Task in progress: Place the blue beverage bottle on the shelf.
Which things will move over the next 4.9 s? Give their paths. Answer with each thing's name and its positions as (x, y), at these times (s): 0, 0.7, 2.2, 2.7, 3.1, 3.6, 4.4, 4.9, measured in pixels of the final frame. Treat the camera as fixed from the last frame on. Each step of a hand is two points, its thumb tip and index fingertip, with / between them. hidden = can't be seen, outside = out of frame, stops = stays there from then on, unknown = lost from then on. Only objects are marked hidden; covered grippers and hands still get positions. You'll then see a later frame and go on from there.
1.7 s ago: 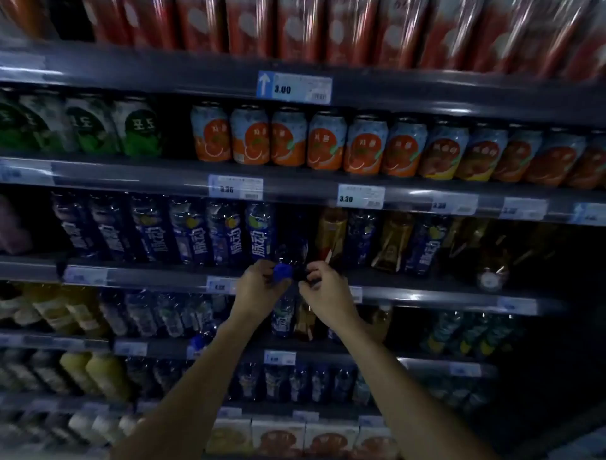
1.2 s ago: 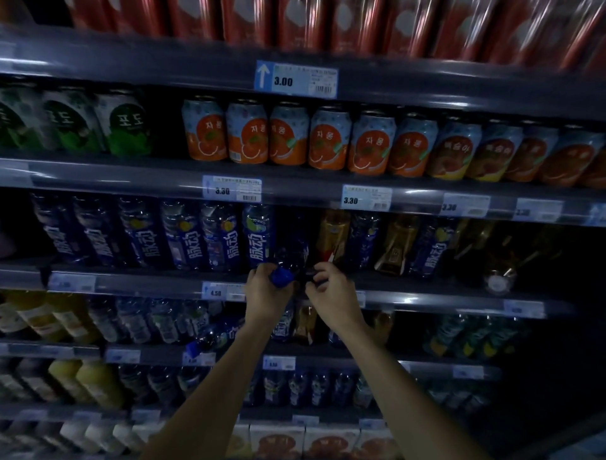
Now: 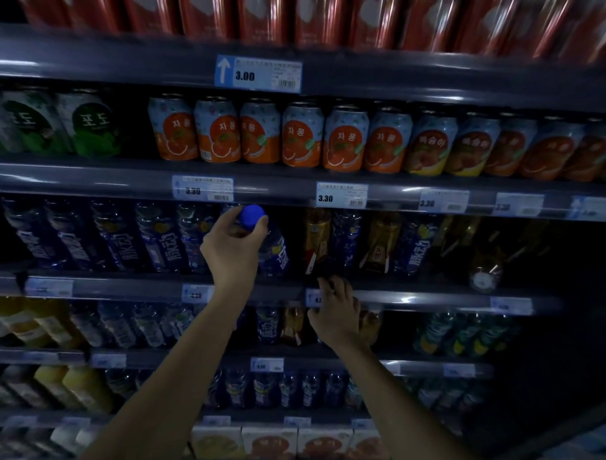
blue drink bottle with yellow fruit label: (266, 245) (275, 230) (278, 238) stops
brown drink bottle with white cap: (487, 267) (487, 267) (487, 267) (487, 267) (487, 267) (487, 267) (492, 265) (526, 255)
left hand: (262, 217)/(240, 208) (288, 215)/(264, 202) (285, 254)/(261, 241) (280, 256)/(261, 241) (327, 289)/(320, 269) (426, 303)/(408, 277) (430, 306)/(412, 288) (434, 299)/(414, 287)
right hand: (312, 304)/(322, 274) (314, 306)/(321, 275) (314, 312)/(321, 274) (313, 310)/(320, 275) (344, 302)/(352, 270) (470, 294)/(486, 274) (472, 286)/(494, 270) (510, 260)/(531, 246)

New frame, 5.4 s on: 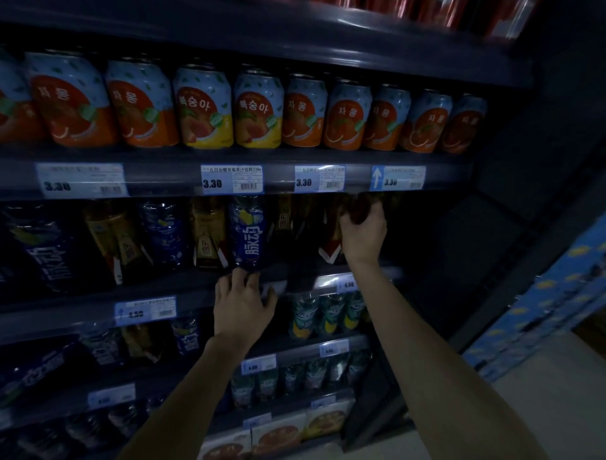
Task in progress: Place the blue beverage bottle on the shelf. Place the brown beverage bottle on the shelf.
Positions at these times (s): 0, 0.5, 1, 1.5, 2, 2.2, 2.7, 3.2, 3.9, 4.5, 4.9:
left hand: (268, 294)/(253, 280) (267, 295)/(252, 280) (265, 295)/(253, 277) (262, 300)/(251, 283) (261, 297)/(251, 280) (262, 294)/(251, 279) (263, 289)/(250, 276) (233, 287)/(220, 270) outside outside outside
right hand: (343, 211)/(358, 203) (330, 241)/(349, 237) (332, 239)/(351, 234) (335, 240)/(347, 232) (336, 234)/(348, 227) (335, 234)/(350, 227) (333, 229)/(345, 226) (312, 242)/(329, 237) (98, 371)/(111, 357) (76, 407)/(92, 384) (81, 410)/(92, 387)

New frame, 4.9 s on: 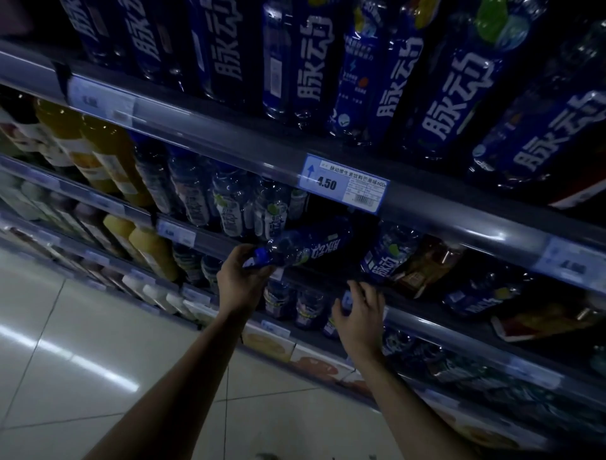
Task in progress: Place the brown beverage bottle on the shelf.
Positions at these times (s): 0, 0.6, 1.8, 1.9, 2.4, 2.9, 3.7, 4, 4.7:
small blue drink bottle with lime label: (308, 244) (293, 236) (322, 227) (324, 226) (334, 231) (347, 235) stops
left hand: (273, 267)/(258, 251) (282, 227)/(260, 207) (326, 250)/(307, 240) (325, 248)/(309, 236) (326, 253)/(317, 238) (339, 251)/(328, 234) (403, 286)/(390, 272) (449, 301)/(428, 277) (437, 289)/(401, 263)
right hand: (338, 303)/(349, 287) (338, 308)/(349, 286) (341, 313)/(350, 287) (339, 312)/(350, 285) (340, 310)/(350, 283) (340, 311)/(350, 288) (423, 322)/(441, 304) (479, 341)/(500, 325) (518, 328)/(560, 325)

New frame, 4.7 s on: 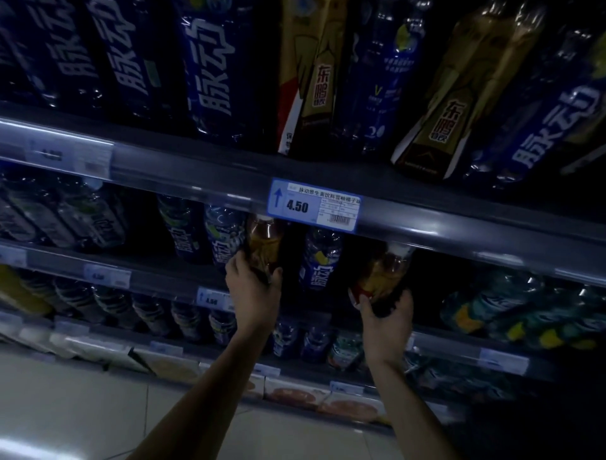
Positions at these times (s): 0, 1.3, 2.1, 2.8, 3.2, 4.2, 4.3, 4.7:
brown drink bottle with gold label: (264, 247) (263, 257) (388, 295) outside outside outside outside outside
brown drink bottle with gold label: (382, 278) (381, 283) (545, 339) outside outside outside outside outside
left hand: (278, 268)/(242, 248) (281, 280)/(254, 260) (417, 354)/(371, 302) outside outside outside outside outside
right hand: (362, 294)/(402, 285) (349, 296)/(383, 289) (472, 359)/(527, 352) outside outside outside outside outside

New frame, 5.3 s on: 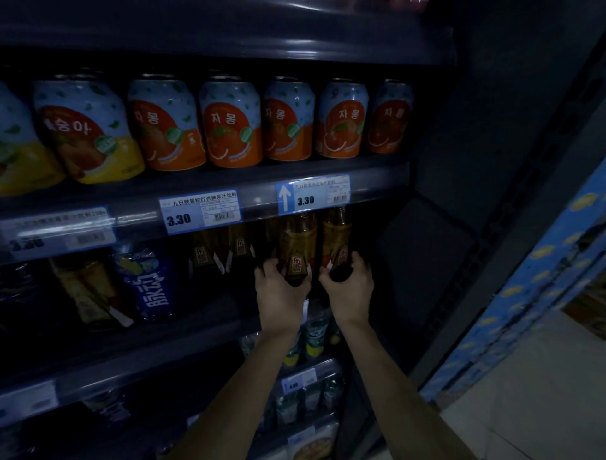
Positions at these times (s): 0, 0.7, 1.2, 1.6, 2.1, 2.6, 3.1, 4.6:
brown drink bottle with gold label: outside outside outside outside outside outside outside (43, 336)
brown drink bottle with gold label: (91, 292) (91, 292) (91, 292) (91, 292) (91, 289) (98, 286) (91, 292) (165, 315)
left hand: (311, 271)/(277, 260) (299, 272)/(271, 259) (134, 306)/(113, 302) outside outside (7, 328)/outside outside (99, 369)/(43, 353)
right hand: (322, 266)/(348, 252) (319, 277)/(341, 260) (192, 300)/(211, 279) (57, 327)/(99, 298) (55, 311)/(119, 288) (71, 308)/(125, 286) (62, 323)/(122, 296) (132, 356)/(186, 320)

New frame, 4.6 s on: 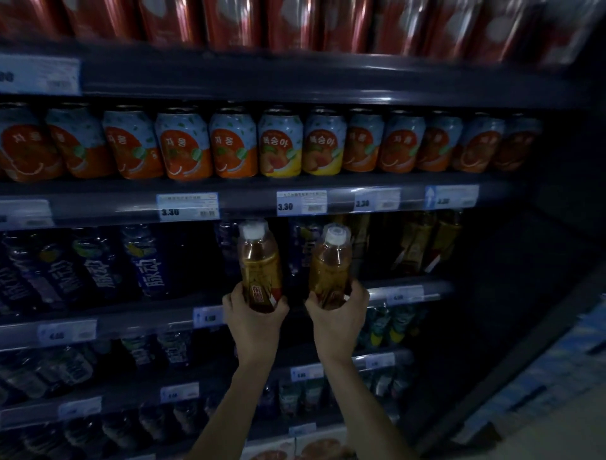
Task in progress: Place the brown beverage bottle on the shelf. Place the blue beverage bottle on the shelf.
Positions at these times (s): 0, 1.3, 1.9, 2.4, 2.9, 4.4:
brown drink bottle with gold label: (259, 268) (341, 245) stops
brown drink bottle with gold label: (330, 268) (383, 244) stops
left hand: (285, 297)/(250, 281) (360, 261)/(325, 246) (358, 259)/(321, 247) (352, 270)/(320, 259) (352, 267)/(324, 259) (224, 294)/(200, 284)
right hand: (309, 292)/(340, 276) (368, 257)/(399, 244) (364, 253)/(391, 242) (366, 264)/(390, 256) (365, 262)/(389, 256) (274, 277)/(287, 265)

